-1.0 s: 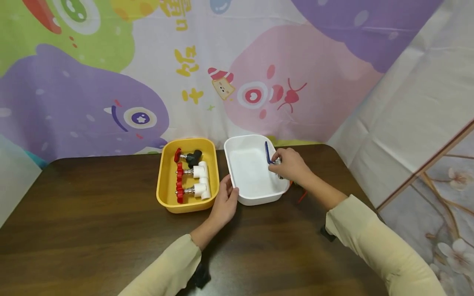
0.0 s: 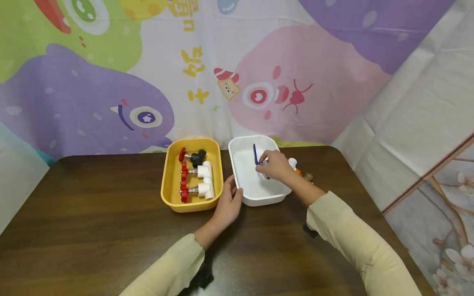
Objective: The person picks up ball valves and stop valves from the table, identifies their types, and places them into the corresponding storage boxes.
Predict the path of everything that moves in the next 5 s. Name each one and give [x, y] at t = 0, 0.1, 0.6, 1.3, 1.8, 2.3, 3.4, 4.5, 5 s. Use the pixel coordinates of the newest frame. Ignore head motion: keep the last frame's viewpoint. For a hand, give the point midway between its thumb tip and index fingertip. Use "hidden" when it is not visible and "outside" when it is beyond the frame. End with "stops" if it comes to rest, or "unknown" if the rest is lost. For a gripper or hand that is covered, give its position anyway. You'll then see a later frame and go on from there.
steel ball valve with blue handle: [262, 166] [261, 166] [255, 166] [251, 166] [246, 166] [244, 166] [240, 169] [243, 171] [243, 171]
right hand: [256, 164] [254, 164] [249, 165] [245, 164] [241, 164] [239, 164] [236, 167] [241, 161] [245, 157]

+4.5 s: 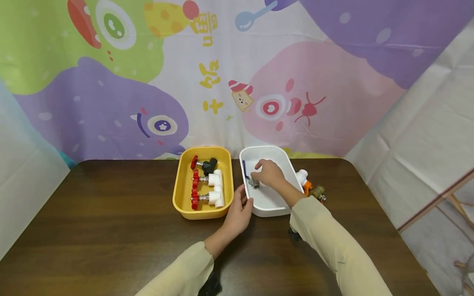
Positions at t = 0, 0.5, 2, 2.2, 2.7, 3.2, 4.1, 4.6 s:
right hand: [251, 169] [255, 166] [274, 159] [279, 160] [292, 161] [303, 170] [311, 187] [309, 188]

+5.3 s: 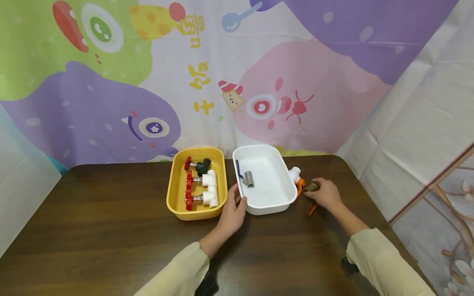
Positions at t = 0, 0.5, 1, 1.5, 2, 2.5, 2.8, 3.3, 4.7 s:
brass ball valve with red handle: [312, 187] [318, 182] [309, 169] [296, 161] [284, 161] [278, 162] [275, 162] [270, 162] [261, 164]
right hand: [304, 185] [310, 180] [302, 167] [289, 160] [277, 161] [271, 161] [269, 162] [265, 163] [257, 164]

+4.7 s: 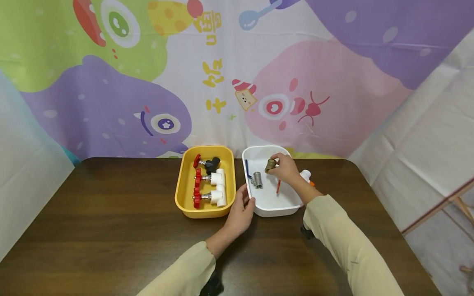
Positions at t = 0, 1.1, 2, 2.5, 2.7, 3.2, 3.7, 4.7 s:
right hand: [266, 165] [264, 166] [262, 167] [262, 168] [262, 168] [263, 168] [271, 160] [296, 157]

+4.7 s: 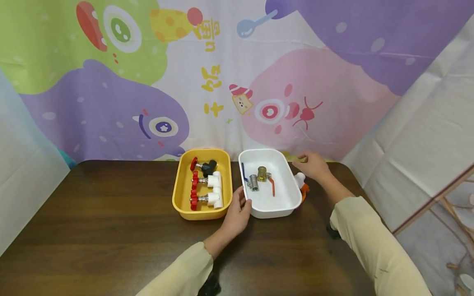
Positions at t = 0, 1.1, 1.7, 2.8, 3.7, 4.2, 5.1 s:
white plastic ball valve with orange handle: [301, 181] [301, 180] [301, 180] [300, 179] [309, 172] [307, 166] [301, 163]
right hand: [291, 159] [295, 172] [293, 175] [292, 176] [301, 167] [299, 160] [293, 157]

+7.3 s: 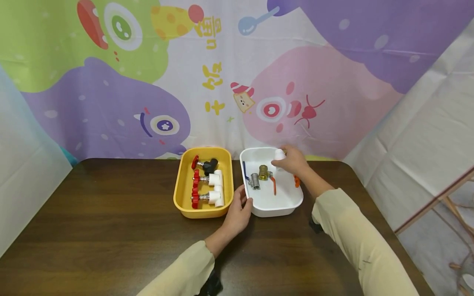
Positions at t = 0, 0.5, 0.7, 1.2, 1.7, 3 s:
white plastic ball valve with orange handle: [280, 159] [275, 160] [272, 161] [265, 162] [262, 163] [253, 166]
right hand: [272, 156] [267, 158] [265, 158] [258, 159] [255, 160] [247, 161]

